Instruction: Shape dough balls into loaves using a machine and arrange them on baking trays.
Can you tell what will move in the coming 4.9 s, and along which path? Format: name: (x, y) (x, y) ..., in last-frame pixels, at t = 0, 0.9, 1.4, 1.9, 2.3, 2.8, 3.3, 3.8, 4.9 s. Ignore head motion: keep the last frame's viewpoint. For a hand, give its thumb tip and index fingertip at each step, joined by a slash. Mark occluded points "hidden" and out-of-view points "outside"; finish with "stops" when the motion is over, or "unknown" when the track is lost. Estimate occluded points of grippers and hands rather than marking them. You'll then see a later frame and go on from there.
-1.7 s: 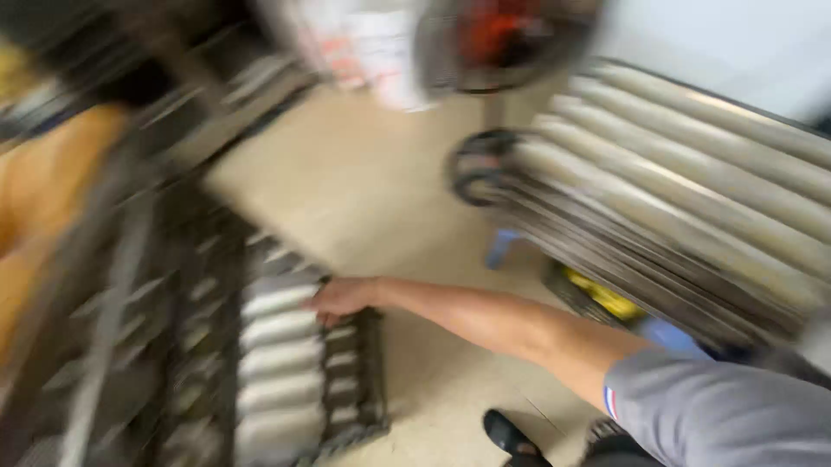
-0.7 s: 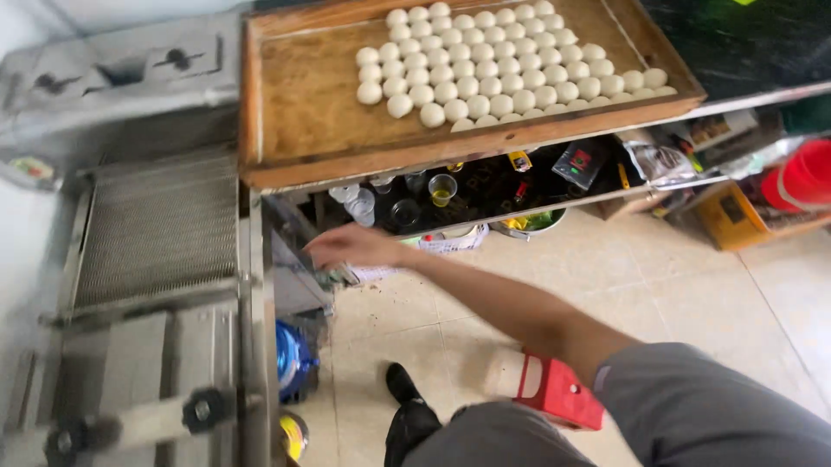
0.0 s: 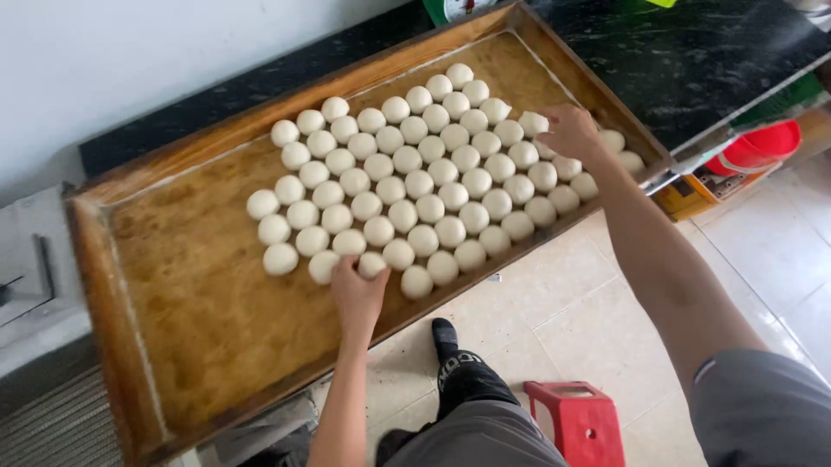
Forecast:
dough piece: (532, 123) (468, 152) (81, 362) outside stops
dough piece: (325, 267) (349, 297) (179, 421) (67, 390) (34, 366) stops
dough piece: (371, 265) (265, 382) (195, 458) (132, 397) (136, 380) (54, 354) hidden hidden hidden
dough piece: (335, 109) (335, 109) hidden hidden hidden hidden hidden (410, 157) (68, 384)
dough piece: hidden hidden hidden hidden hidden hidden hidden (378, 324) (122, 464)
dough piece: (279, 258) (279, 258) hidden hidden hidden hidden (413, 324) (319, 383) outside
left hand: (392, 268)/(365, 261) (367, 294)/(357, 296) (186, 432)/(179, 410) (63, 415)/(96, 377) (75, 421)/(95, 366) (80, 449)/(109, 379) (419, 314)/(393, 291) (299, 380)/(310, 372) outside
right hand: (538, 135)/(541, 112) (451, 158)/(440, 153) (87, 376)/(70, 354) (39, 407)/(38, 383) (29, 357)/(28, 336) (42, 335)/(30, 310) (456, 159)/(457, 138) (398, 170)/(413, 151) (22, 421)/(12, 413)

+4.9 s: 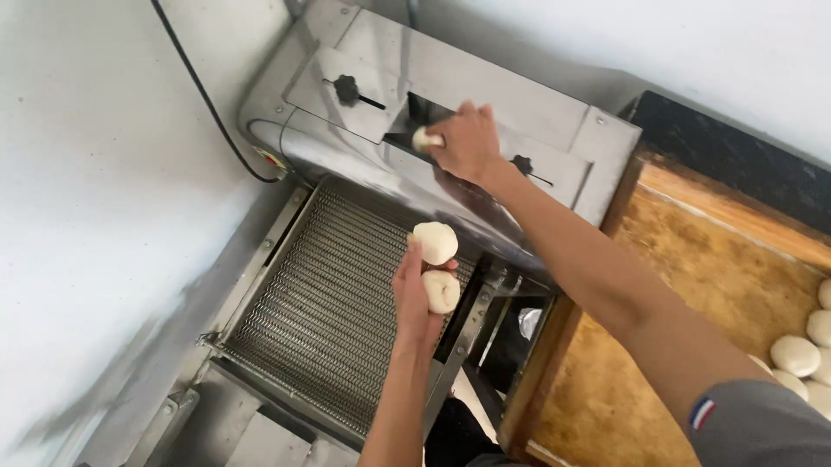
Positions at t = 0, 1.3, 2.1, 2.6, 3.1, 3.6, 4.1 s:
dough piece: (500, 126) (500, 126) (500, 126) (210, 411) outside outside outside
dough piece: (434, 241) hidden hidden hidden hidden hidden outside
dough piece: (440, 292) (499, 119) hidden hidden hidden hidden hidden
left hand: (415, 242)/(436, 235) (456, 240)/(493, 218) outside outside outside outside outside
right hand: (428, 143)/(428, 131) (539, 93)/(541, 77) outside/(279, 460) outside/(195, 461) outside outside outside/(189, 462)

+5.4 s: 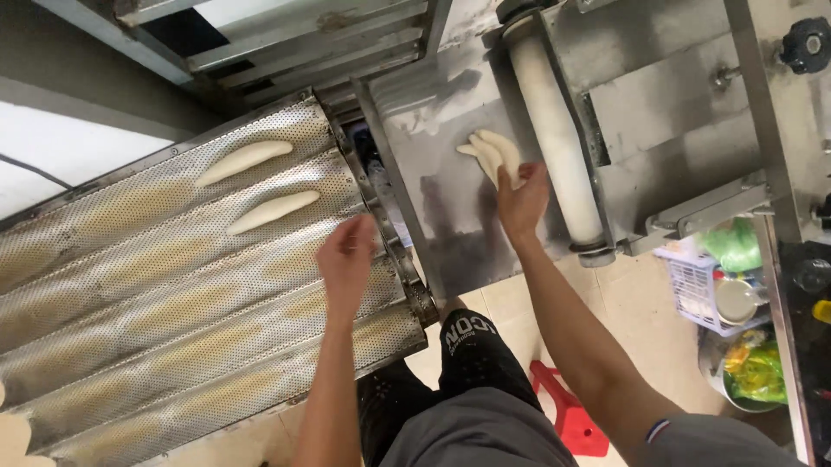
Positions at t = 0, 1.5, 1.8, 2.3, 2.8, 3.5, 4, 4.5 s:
dough piece: (483, 160) (483, 160) (483, 160) (483, 160) (483, 160) (483, 160) (483, 140) (337, 171)
dough piece: hidden hidden (472, 145) (472, 145) (490, 137) (334, 316) (348, 307) (348, 307)
dough piece: hidden (486, 159) (426, 239) (290, 291) (307, 275) stops
dough piece: (504, 156) (286, 241) stops
left hand: (366, 223)/(362, 220) (396, 243)/(393, 233) (409, 233)/(408, 210) (296, 275)/(288, 271) (344, 259)/(337, 252) (322, 303)/(327, 297) (332, 275)/(328, 270) (341, 165)/(343, 155)
right hand: (505, 166)/(526, 164) (495, 173)/(503, 155) (462, 224)/(443, 212) (342, 271)/(330, 252) (487, 144)/(512, 137) (358, 311)/(344, 292) (483, 152)/(493, 132) (382, 169)/(376, 157)

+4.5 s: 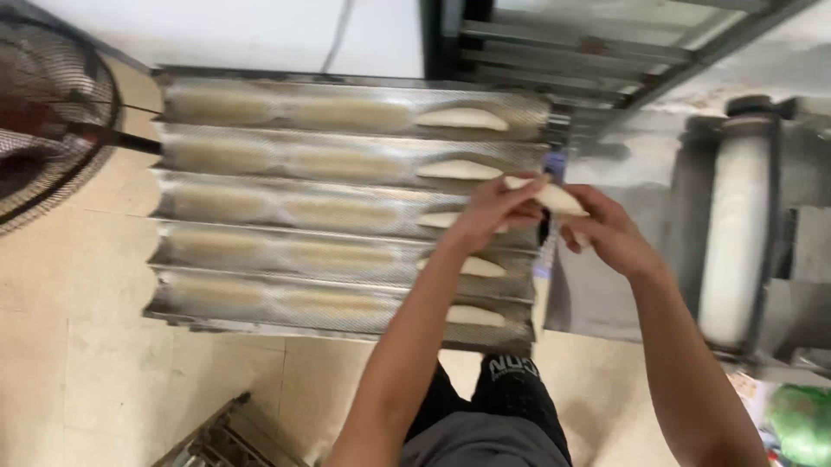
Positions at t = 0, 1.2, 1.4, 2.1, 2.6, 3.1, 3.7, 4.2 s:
dough piece: (548, 196) (292, 111) hidden hidden hidden hidden hidden hidden
left hand: (535, 189)/(527, 179) (526, 277)/(523, 271) (675, 372)/(667, 364) outside outside outside outside outside
right hand: (572, 212)/(562, 197) (677, 278)/(675, 253) outside outside outside outside outside outside

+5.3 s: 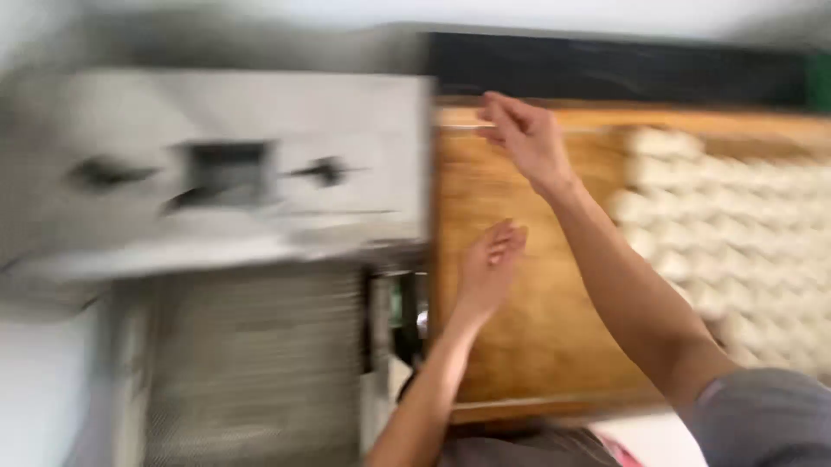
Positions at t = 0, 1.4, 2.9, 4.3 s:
dough piece: hidden (474, 223) (269, 193) hidden
left hand: (515, 236)/(513, 218) (486, 178)/(456, 167) (269, 295)/(292, 245) outside
right hand: (510, 103)/(501, 92) (503, 133)/(508, 109) (270, 206)/(262, 175) outside

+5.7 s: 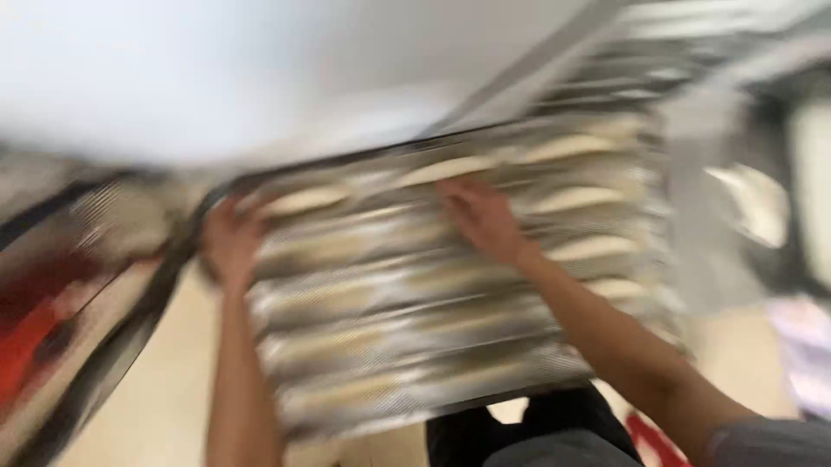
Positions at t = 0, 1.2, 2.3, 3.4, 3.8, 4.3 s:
dough piece: hidden hidden hidden (704, 170) (747, 192) (474, 277)
dough piece: hidden (466, 231) (451, 203) stops
dough piece: hidden hidden (668, 220) (468, 248) stops
left hand: (258, 210)/(248, 201) (438, 220)/(438, 220) (606, 234)/(585, 204) (527, 235)/(514, 230) (657, 244)/(638, 229) (455, 270)/(451, 266)
right hand: (452, 200)/(446, 182) (480, 240)/(468, 220) (677, 226)/(661, 212) (691, 189)/(708, 173) (726, 200)/(734, 186) (494, 291)/(483, 265)

